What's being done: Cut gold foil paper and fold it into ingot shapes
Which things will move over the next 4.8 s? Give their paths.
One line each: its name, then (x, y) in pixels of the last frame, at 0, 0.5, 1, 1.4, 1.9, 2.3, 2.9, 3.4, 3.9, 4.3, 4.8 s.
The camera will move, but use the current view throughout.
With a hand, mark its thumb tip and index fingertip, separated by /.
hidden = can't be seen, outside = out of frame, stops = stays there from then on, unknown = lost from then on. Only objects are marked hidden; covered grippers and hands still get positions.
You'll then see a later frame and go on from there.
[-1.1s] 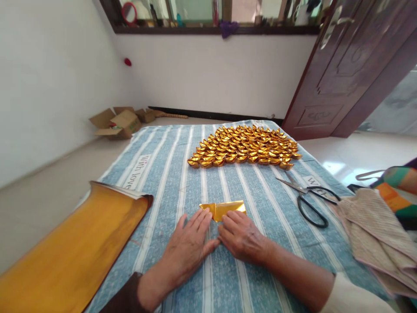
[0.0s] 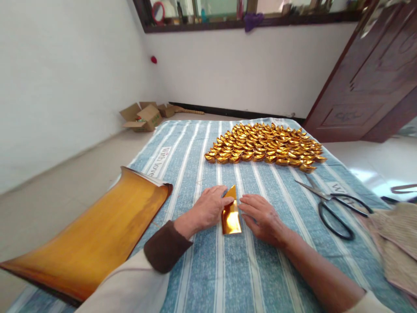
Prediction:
small folded gold foil piece: (231, 213) (230, 217) (232, 210) (230, 212) (229, 210) (231, 206) (231, 205) (232, 205) (230, 204) (225, 215) (229, 237)
left hand: (227, 206)/(232, 205) (242, 208)/(250, 212) (229, 214)/(234, 215) (218, 226)/(227, 224) (220, 225)/(225, 224) (218, 217)/(222, 220) (217, 210)/(216, 215) (217, 209)/(217, 214) (216, 208)/(217, 213) (216, 203)/(216, 207) (228, 219)/(231, 220)
right hand: (244, 214)/(236, 210) (246, 209)/(238, 207) (242, 212)/(235, 208) (236, 221)/(233, 211) (235, 216)/(236, 214) (236, 215)/(236, 213) (238, 216)/(234, 210) (240, 218)/(226, 209) (235, 215)/(230, 202) (232, 217)/(234, 230) (230, 230)/(230, 243)

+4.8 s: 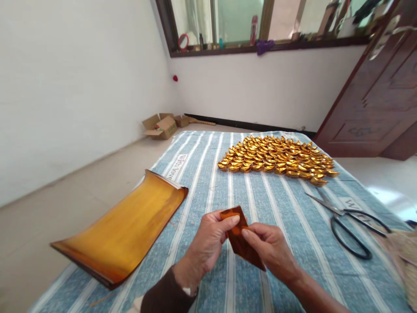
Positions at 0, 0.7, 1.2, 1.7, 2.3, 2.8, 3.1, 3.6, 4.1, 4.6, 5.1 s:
small folded gold foil piece: (242, 237) (246, 220) (242, 219) stops
left hand: (242, 219)/(244, 221) (242, 232)/(241, 239) (237, 227)/(236, 232) (233, 224)/(230, 230) stops
right hand: (242, 231)/(242, 244) (253, 226)/(250, 229) (247, 226)/(245, 230) (246, 222)/(248, 229) (246, 221)/(247, 227) (245, 221)/(248, 226) (245, 221)/(247, 226) (246, 221)/(247, 226) (245, 221)/(247, 226) (245, 222)/(247, 226) (244, 221)/(243, 223)

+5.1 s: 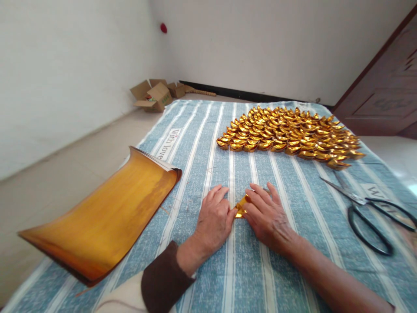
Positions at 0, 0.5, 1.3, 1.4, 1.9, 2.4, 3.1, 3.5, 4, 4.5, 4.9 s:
small folded gold foil piece: (242, 208) (244, 205) (242, 207) (241, 206) (243, 205) (245, 203) (249, 201) stops
left hand: (233, 209)/(231, 216) (235, 237)/(239, 220) (267, 265)/(250, 231) (267, 265)/(250, 231) (264, 265)/(248, 227) (264, 257)/(246, 219) (264, 252)/(249, 216) (255, 249)/(245, 218) (250, 249)/(243, 220) (239, 244)/(232, 222) (234, 239)/(228, 226)
right hand: (245, 210)/(244, 211) (245, 212)/(239, 211) (246, 214)/(241, 212) (245, 214)/(241, 212) (246, 214)/(240, 212) (245, 212)/(241, 210) (248, 213)/(242, 204) (250, 224)/(240, 217) (254, 227)/(247, 219) (258, 223)/(251, 218) (261, 222)/(253, 218)

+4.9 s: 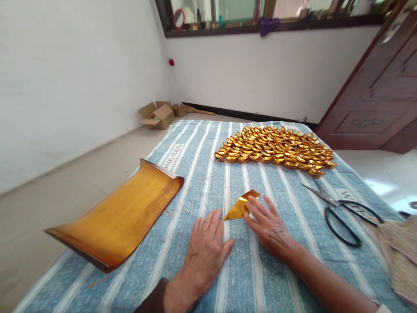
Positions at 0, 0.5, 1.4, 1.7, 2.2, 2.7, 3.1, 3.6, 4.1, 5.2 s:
left hand: (228, 238)/(224, 226) (234, 213)/(230, 214) (233, 214)/(232, 210) (233, 214)/(233, 211) (237, 204)/(234, 211) (240, 216)/(238, 220) (239, 212)/(235, 219) stops
right hand: (251, 221)/(245, 219) (251, 220)/(243, 218) (252, 194)/(252, 192) (253, 198)/(253, 200) (260, 206)/(259, 208) (258, 210)/(255, 213) (253, 208)/(253, 214) (253, 206)/(254, 215) stops

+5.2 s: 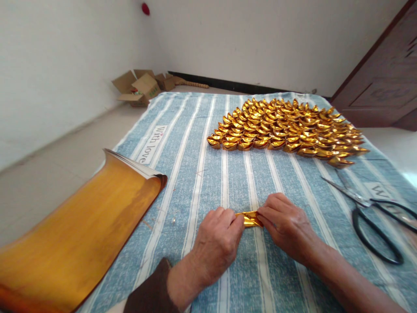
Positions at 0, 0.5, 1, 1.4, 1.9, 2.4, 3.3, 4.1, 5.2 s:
left hand: (242, 223)/(240, 229) (242, 223)/(240, 230) (243, 222)/(239, 231) (244, 223)/(240, 229) (241, 221)/(240, 229) (241, 222)/(241, 228) (232, 222)/(239, 206) (231, 220)/(237, 212) (241, 236)/(239, 232)
right hand: (259, 212)/(264, 226) (260, 213)/(264, 227) (253, 221)/(255, 229) (259, 217)/(256, 228) (252, 219)/(256, 226) (250, 217)/(252, 224) (250, 218)/(252, 222) (250, 217)/(254, 226) (250, 217)/(255, 227)

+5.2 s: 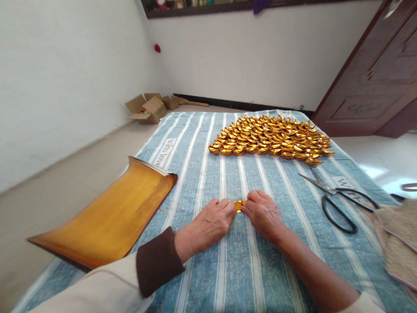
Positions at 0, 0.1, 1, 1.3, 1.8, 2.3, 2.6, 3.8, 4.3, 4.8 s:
left hand: (235, 217)/(234, 217) (233, 217)/(233, 218) (233, 220)/(239, 221) (242, 213)/(244, 214) (242, 211)/(245, 209) (239, 211)/(244, 210) (239, 211)/(244, 211) (231, 213)/(243, 211) (231, 213)/(243, 211) (226, 204)/(232, 207)
right hand: (242, 204)/(246, 212) (242, 204)/(246, 212) (239, 208)/(243, 211) (243, 208)/(244, 212) (246, 206)/(243, 209) (251, 224)/(242, 210) (251, 224)/(242, 210) (253, 223)/(244, 211) stops

